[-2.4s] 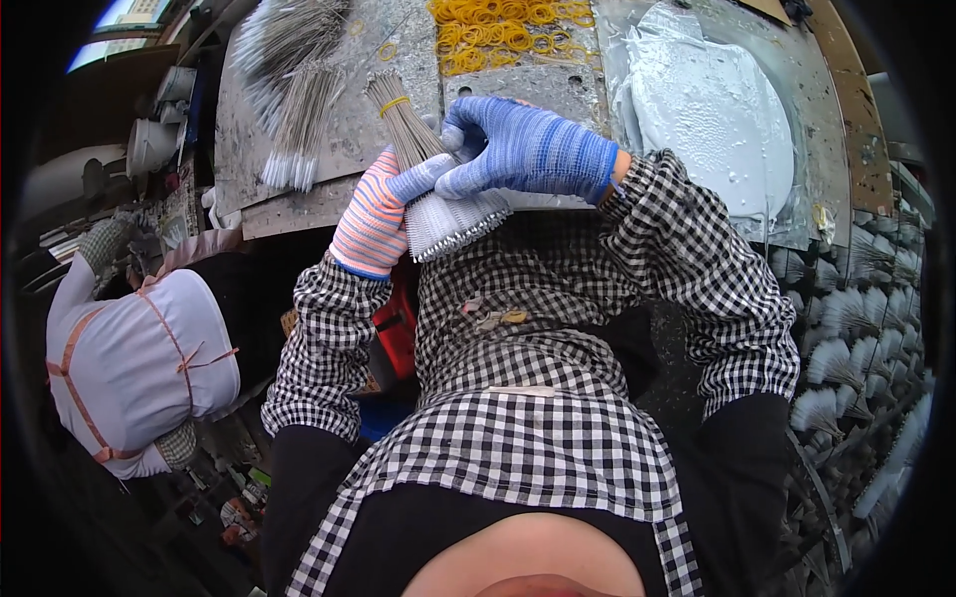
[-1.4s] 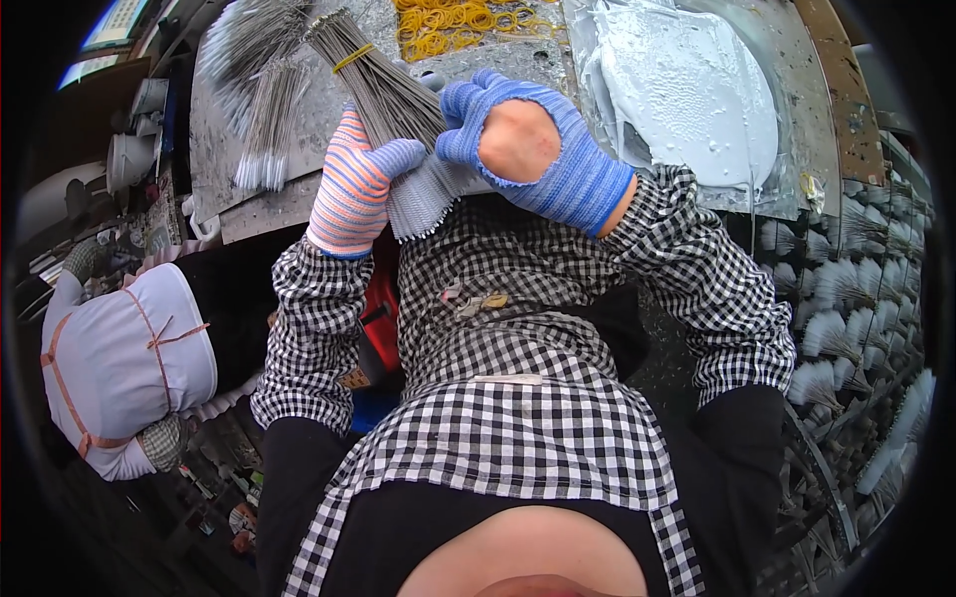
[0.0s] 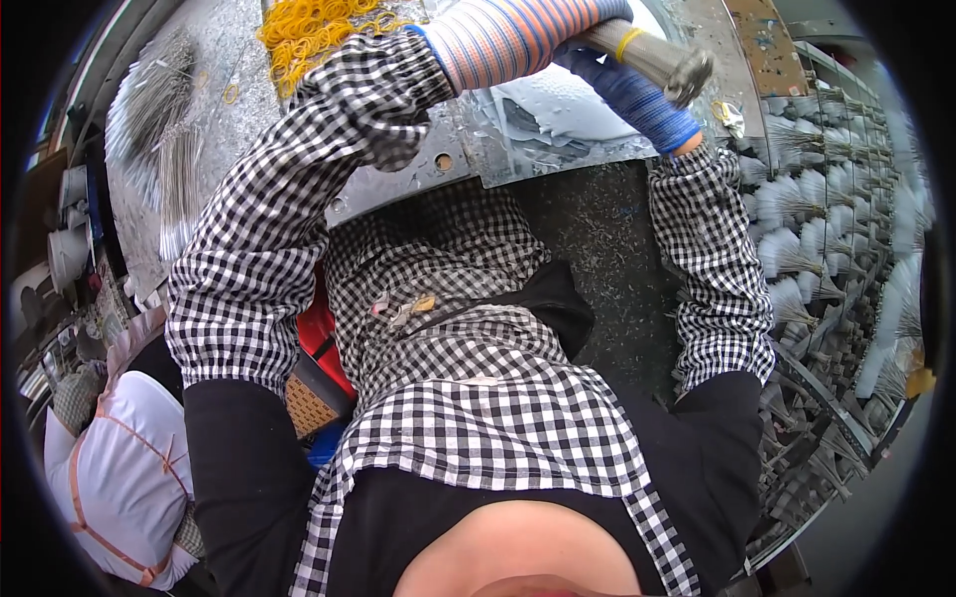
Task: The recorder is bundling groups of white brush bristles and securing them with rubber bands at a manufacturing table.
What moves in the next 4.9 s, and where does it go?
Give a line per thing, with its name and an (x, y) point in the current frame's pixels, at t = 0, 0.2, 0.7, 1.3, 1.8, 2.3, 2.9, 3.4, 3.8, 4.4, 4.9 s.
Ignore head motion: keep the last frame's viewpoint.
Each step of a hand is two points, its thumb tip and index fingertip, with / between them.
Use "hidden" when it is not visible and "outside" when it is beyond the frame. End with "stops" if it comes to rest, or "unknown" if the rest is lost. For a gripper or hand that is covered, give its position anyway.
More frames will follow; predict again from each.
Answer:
rubber-banded bundle of wire brushes: (627, 45) (613, 62) (607, 70) (282, 77) (215, 245) (220, 255) (238, 264) (260, 244) (264, 228) (248, 210) (239, 179)
left hand: (597, 34)/(623, 15) (588, 37)/(611, 31) (581, 45)/(602, 39) (260, 66)/(267, 32) (193, 270)/(198, 240) (188, 286)/(191, 254) (189, 257)/(216, 218) (244, 220)/(266, 186) (262, 223)/(253, 180) (248, 221)/(262, 177) (273, 200)/(214, 120)
right hand: (556, 71)/(556, 43) (558, 68)/(562, 51) (560, 71)/(564, 57) (561, 90)/(567, 63) (340, 197)/(340, 189) (345, 200)/(343, 193) (335, 190)/(337, 181) (260, 249)/(275, 206) (283, 238)/(286, 200) (305, 223)/(289, 225) (311, 206)/(320, 186)

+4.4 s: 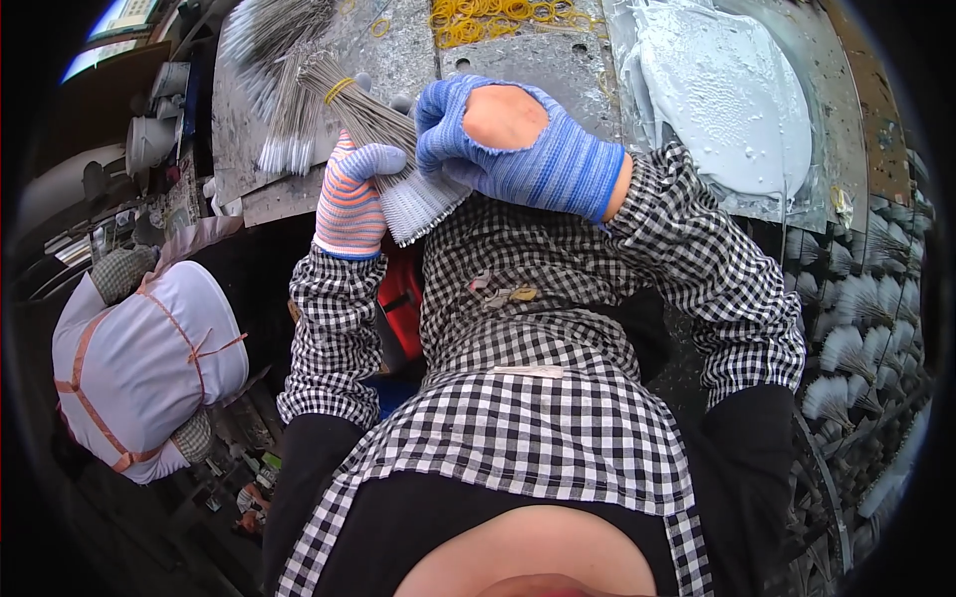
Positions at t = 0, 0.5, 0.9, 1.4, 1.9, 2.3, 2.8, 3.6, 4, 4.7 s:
rubber-banded bundle of wire brushes: (382, 142) (383, 108) (403, 74) (768, 87) (763, 120) (769, 125) (765, 106) outside (192, 10) hidden
left hand: (378, 153)/(403, 115) (417, 139)/(367, 41) (452, 109)/(393, 4) (749, 73)/(793, 72) (746, 90)/(778, 98) (750, 94)/(780, 102) (761, 88)/(776, 81) outside (164, 3)/outside unknown
right hand: (443, 174)/(425, 169) (454, 159)/(465, 143) (485, 137)/(484, 115) (705, 100)/(686, 65) (711, 103)/(716, 85) (711, 100)/(715, 82) (707, 108)/(711, 88) unknown

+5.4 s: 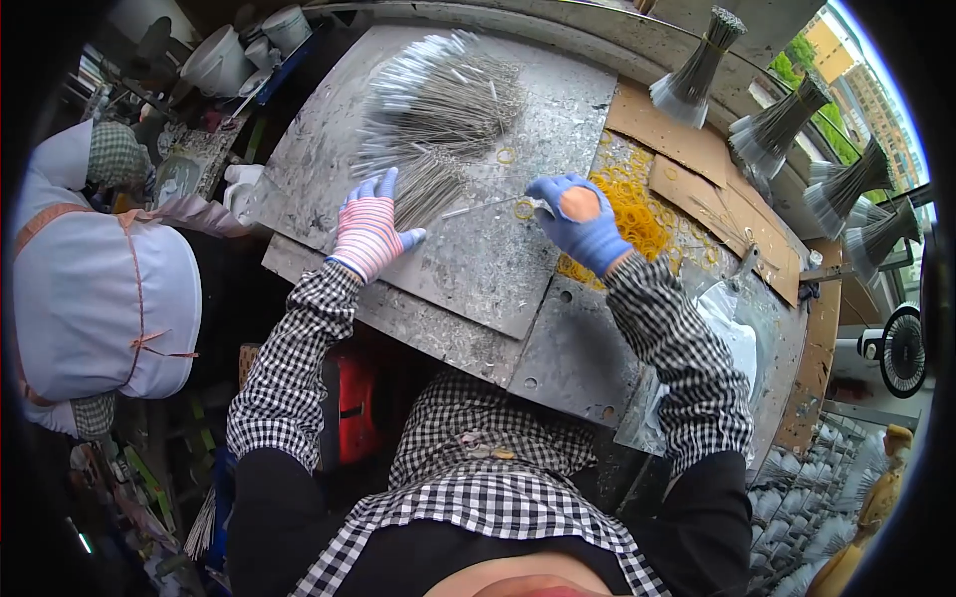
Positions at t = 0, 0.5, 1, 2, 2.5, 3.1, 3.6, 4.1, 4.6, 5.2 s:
loose bunch of wire brushes: (418, 194) (363, 221) (436, 168) (427, 168) (424, 165) (424, 172) (408, 189) (407, 180) (388, 268) (503, 259)
single thin wire brush: (481, 206) (460, 194) hidden hidden hidden hidden hidden hidden hidden hidden
left hand: (415, 231)/(390, 166) (359, 238)/(365, 206) (427, 179)/(443, 123) (434, 190)/(427, 128) (437, 206)/(424, 131) (425, 199)/(433, 145) (416, 214)/(418, 166) (421, 212)/(422, 171) (412, 264)/(415, 254) (548, 301)/(551, 243)
right hand: (541, 206)/(536, 194) (505, 191)/(504, 187) (497, 145)/(514, 125) (456, 130)/(462, 121) (450, 100)/(433, 81) (457, 136)/(461, 114) (567, 188)/(556, 187) (438, 144)/(441, 130) (431, 128)/(432, 122) (471, 338)/(533, 221)

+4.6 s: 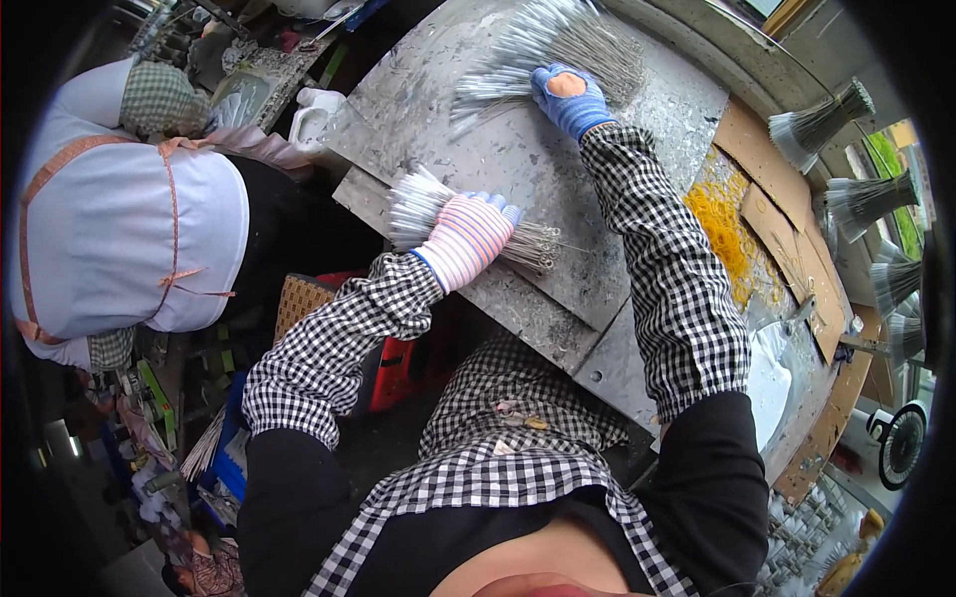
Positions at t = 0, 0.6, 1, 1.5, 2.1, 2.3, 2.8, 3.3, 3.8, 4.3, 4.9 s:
loose bunch of wire brushes: (478, 227) (639, 252) (671, 336) hidden hidden hidden hidden hidden hidden (670, 315) (659, 347)
left hand: (501, 226)/(505, 217) (666, 316)/(682, 261) (680, 373)/(697, 345) (667, 312)/(698, 303) (655, 292)/(707, 316) (615, 326)/(669, 331) (676, 340)/(689, 312) (697, 361)/(704, 328) (708, 350)/(717, 301) (685, 315)/(677, 292) (651, 333)/(662, 285)
right hand: (541, 91)/(542, 84) (572, 329)/(658, 226) (614, 355)/(643, 320) (604, 419)/(638, 316) (589, 430)/(635, 313) (580, 411)/(615, 313) (600, 418)/(572, 354) (647, 413)/(631, 343) (624, 397)/(605, 321) (647, 351)/(701, 227) (635, 368)/(653, 284)

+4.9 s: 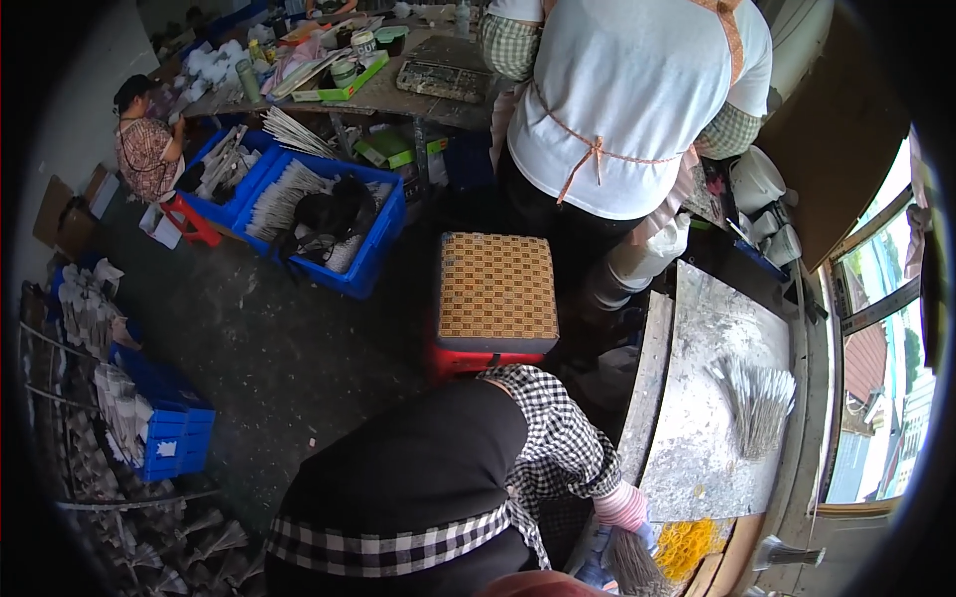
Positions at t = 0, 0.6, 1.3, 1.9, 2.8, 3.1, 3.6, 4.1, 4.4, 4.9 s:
loose bunch of wire brushes: (630, 558) (618, 556) (582, 526) (566, 580) (568, 536) (588, 560) (583, 540) (571, 532) (577, 533) (578, 582)
left hand: (620, 548)/(657, 537) (584, 538)/(633, 542) (535, 528)/(540, 518) (586, 447)/(595, 442) (628, 460)/(630, 454) (566, 534)/(574, 525) (521, 545)/(548, 539) (538, 524)/(540, 518) (527, 539)/(529, 531) (653, 393)/(649, 379)
right hand: (645, 552)/(680, 530) (612, 544)/(614, 525) (530, 527)/(547, 520) (521, 586)/(539, 583) (514, 542)/(538, 546) (541, 542)/(542, 537) (554, 545)/(551, 527) (539, 542)/(537, 529) (544, 533)/(545, 522) (540, 582)/(537, 574)

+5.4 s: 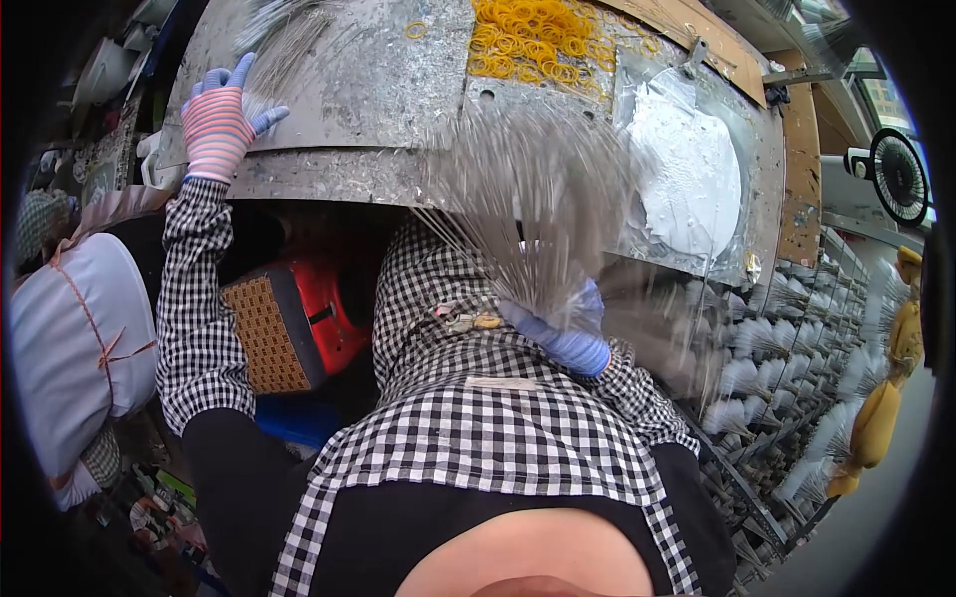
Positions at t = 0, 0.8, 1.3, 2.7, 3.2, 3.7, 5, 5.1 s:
loose bunch of wire brushes: (541, 224) (564, 197) hidden (444, 133) (481, 213) (387, 246) (499, 241) (542, 250)
left hand: (273, 111)/(246, 54) (617, 253)/(658, 157) (554, 135)/(562, 93) (497, 150)/(503, 149) (461, 253)/(471, 240) (463, 251)/(479, 264) (577, 320)/(634, 168) (590, 300)/(645, 157)
right hand: (510, 296)/(517, 252) (509, 236)/(492, 150) (388, 149)/(377, 20) (455, 205)/(524, 109) (460, 286)/(462, 287) (459, 288)/(465, 267) (491, 303)/(481, 234) (505, 286)/(524, 183)

